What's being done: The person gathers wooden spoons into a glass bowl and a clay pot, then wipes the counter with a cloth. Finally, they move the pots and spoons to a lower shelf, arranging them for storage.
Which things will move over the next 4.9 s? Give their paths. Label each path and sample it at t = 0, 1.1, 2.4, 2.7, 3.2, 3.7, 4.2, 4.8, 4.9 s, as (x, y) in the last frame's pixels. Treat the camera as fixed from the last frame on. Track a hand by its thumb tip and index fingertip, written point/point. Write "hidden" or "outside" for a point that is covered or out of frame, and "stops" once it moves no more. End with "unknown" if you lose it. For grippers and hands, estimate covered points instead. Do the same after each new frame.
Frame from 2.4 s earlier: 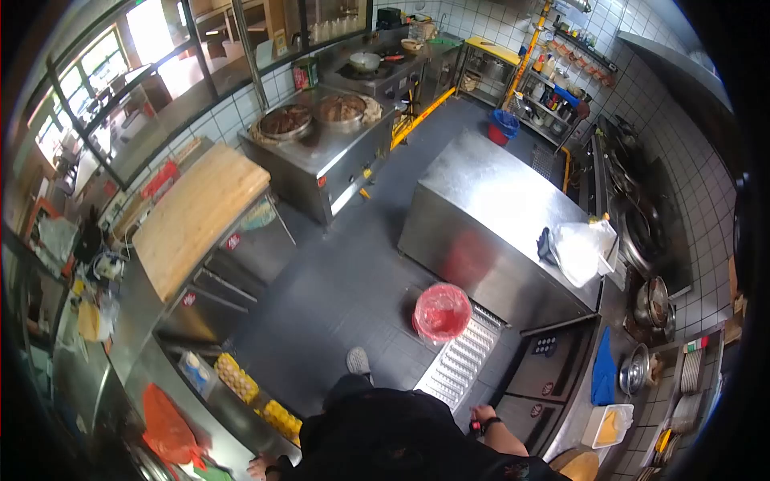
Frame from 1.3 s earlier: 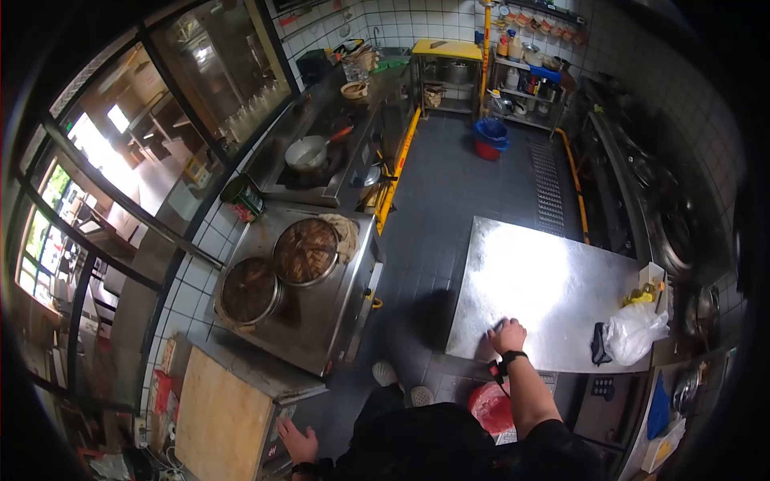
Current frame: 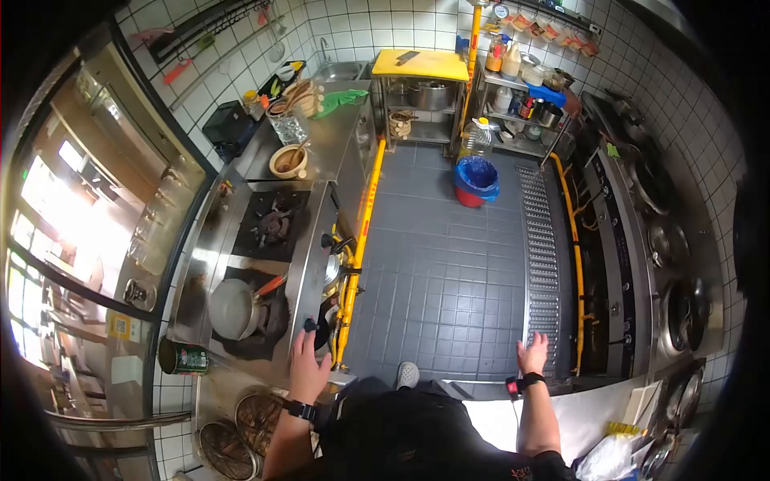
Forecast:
left hand: (328, 358)/(311, 335) (375, 125)/(369, 120) (412, 91)/(414, 94) (417, 90)/(418, 94) (424, 95)/(424, 100) (403, 95)/(401, 102) (374, 106)/(374, 112) (281, 115)/(271, 113) (280, 128)/(272, 130)
right hand: (519, 345)/(538, 333) (501, 251)/(504, 258) (452, 190)/(450, 198) (458, 172)/(458, 182) (478, 154)/(480, 162) (492, 131)/(496, 137) (489, 115)/(491, 118) (418, 107)/(416, 106) (414, 108)/(412, 107)

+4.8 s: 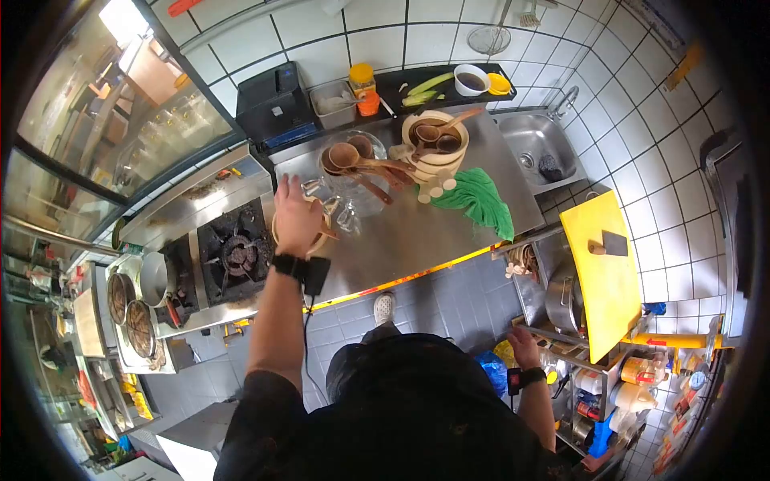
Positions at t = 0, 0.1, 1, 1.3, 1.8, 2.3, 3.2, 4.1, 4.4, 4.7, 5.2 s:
glass bowl with handle: (353, 160) (353, 160) (409, 240) (432, 262) (384, 262) (340, 287) (403, 295) (506, 276) stops
bunch of wooden spoons: (359, 165) (359, 164) (420, 248) (435, 268) (423, 248) (404, 222) (399, 226) stops
left hand: (309, 195)/(297, 178) (314, 194)/(309, 179) (375, 266)/(364, 262) (397, 284)/(391, 282) (362, 290)/(356, 290) (326, 319)/(323, 318) (379, 315)/(370, 316) (486, 296)/(480, 298) stops
right hand: (508, 338)/(515, 328) (502, 335)/(509, 325) (502, 257)/(475, 263) (446, 295)/(431, 306) (424, 283)/(426, 287) (393, 231)/(387, 238) (502, 272)/(495, 276) (560, 252)/(556, 252) (570, 246)/(565, 244) (575, 244)/(569, 240) (563, 256)/(558, 256)

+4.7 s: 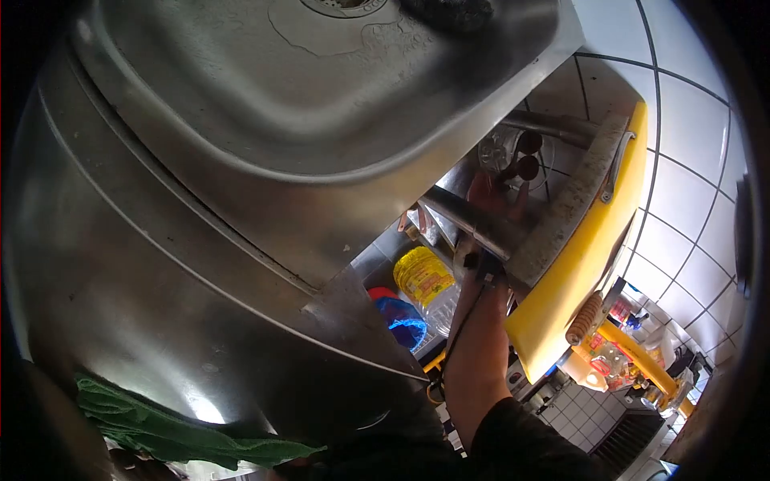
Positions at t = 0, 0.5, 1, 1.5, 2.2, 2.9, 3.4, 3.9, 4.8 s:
glass bowl with handle: (360, 411) (357, 410) (334, 480) outside outside outside outside outside outside
pair of wooden spoons: (521, 162) (516, 174) (444, 403) hidden outside outside outside outside outside
wooden spoon: (140, 480) (140, 480) (140, 480) (140, 480) (140, 480) outside outside outside outside
left hand: (325, 420)/(318, 409) (328, 432)/(318, 429) outside outside outside outside outside outside outside
right hand: (519, 182)/(505, 171) (491, 217)/(478, 214) (422, 410)/(413, 406) outside outside outside outside outside outside

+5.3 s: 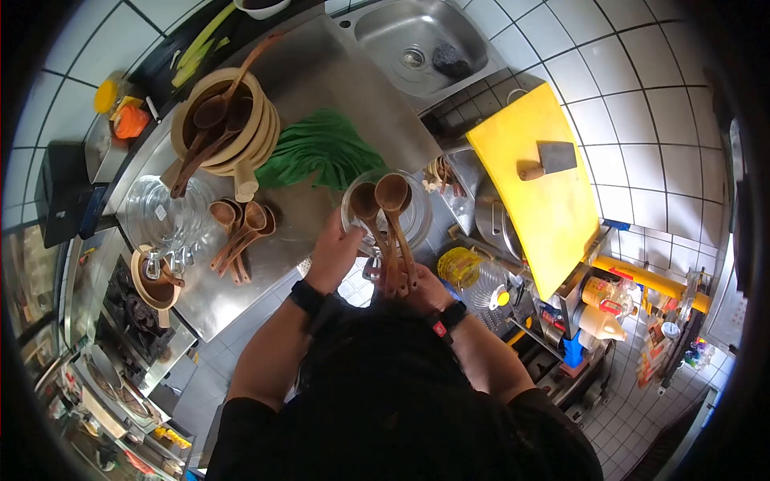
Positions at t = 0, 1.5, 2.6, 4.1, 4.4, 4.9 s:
glass bowl with handle: (386, 212) (468, 184) (492, 130) stops
pair of wooden spoons: (377, 222) (467, 192) (513, 134) stops
wooden spoon: (396, 214) (473, 189) hidden hidden hidden hidden
left hand: (359, 231)/(358, 212) (344, 211)/(332, 179) (487, 144)/(483, 142) (343, 215)/(324, 187) (343, 220)/(323, 191) (345, 216)/(325, 183)
right hand: (395, 265)/(379, 265) (455, 205)/(450, 204) (498, 138)/(492, 135) (487, 133)/(483, 131) (487, 129)/(484, 126) (484, 146)/(482, 144)

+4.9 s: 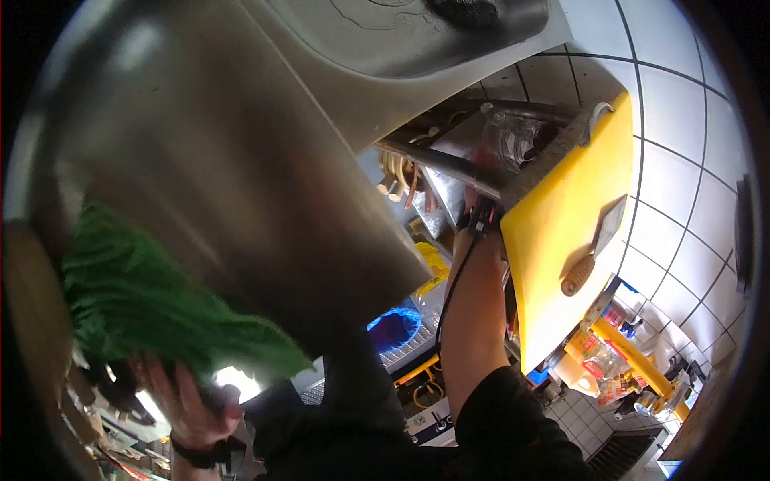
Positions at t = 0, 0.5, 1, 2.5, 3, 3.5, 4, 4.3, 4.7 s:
bunch of wooden spoons: (118, 396) (118, 396) (118, 396) (133, 413) hidden hidden hidden hidden hidden
dark wooden spoon: hidden hidden (91, 424) (91, 424) (91, 424) (90, 420) (96, 379) stops
reddish wooden spoon: hidden hidden hidden hidden (78, 435) (77, 426) (73, 409) stops
left hand: (233, 400)/(175, 358) (231, 414)/(179, 384) unknown
right hand: (491, 156)/(487, 149) (344, 380)/(338, 356) outside/(209, 462) (318, 468)/(318, 451) (276, 471)/(273, 455) (129, 463)/(112, 451) (114, 429)/(106, 416) (77, 394)/(78, 388) (91, 409)/(103, 417)

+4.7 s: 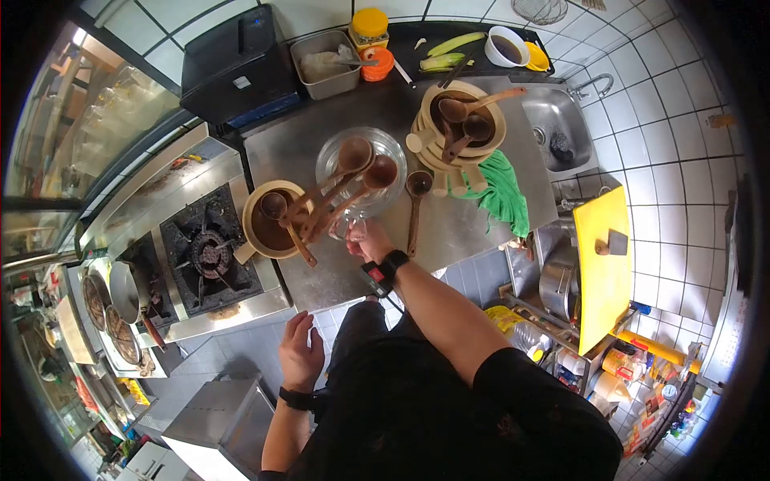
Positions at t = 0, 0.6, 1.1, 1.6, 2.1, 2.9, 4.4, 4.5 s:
bunch of wooden spoons: (343, 186) (386, 251) (497, 300) (534, 286) (550, 249) (563, 232) hidden hidden
stack of glass bowls: (361, 172) (404, 243) (518, 292) (540, 278) (550, 248) (558, 236) (569, 251) (569, 251)
dark wooden spoon: (416, 202) (416, 202) (416, 202) (416, 202) hidden hidden (420, 211) (424, 242)
left hand: (312, 329)/(310, 319) (325, 330)/(328, 322) (392, 303)/(397, 290) (393, 253)/(383, 227) (397, 256)/(380, 228) (397, 258)/(376, 228) (267, 249)/(237, 235) (261, 242)/(235, 231)
right hand: (347, 224)/(349, 237) (377, 298)/(374, 292) (459, 329)/(456, 318) (496, 303)/(493, 298) (525, 261)/(521, 262) (537, 229)/(536, 231) (425, 252)/(433, 242) (450, 265)/(453, 260)

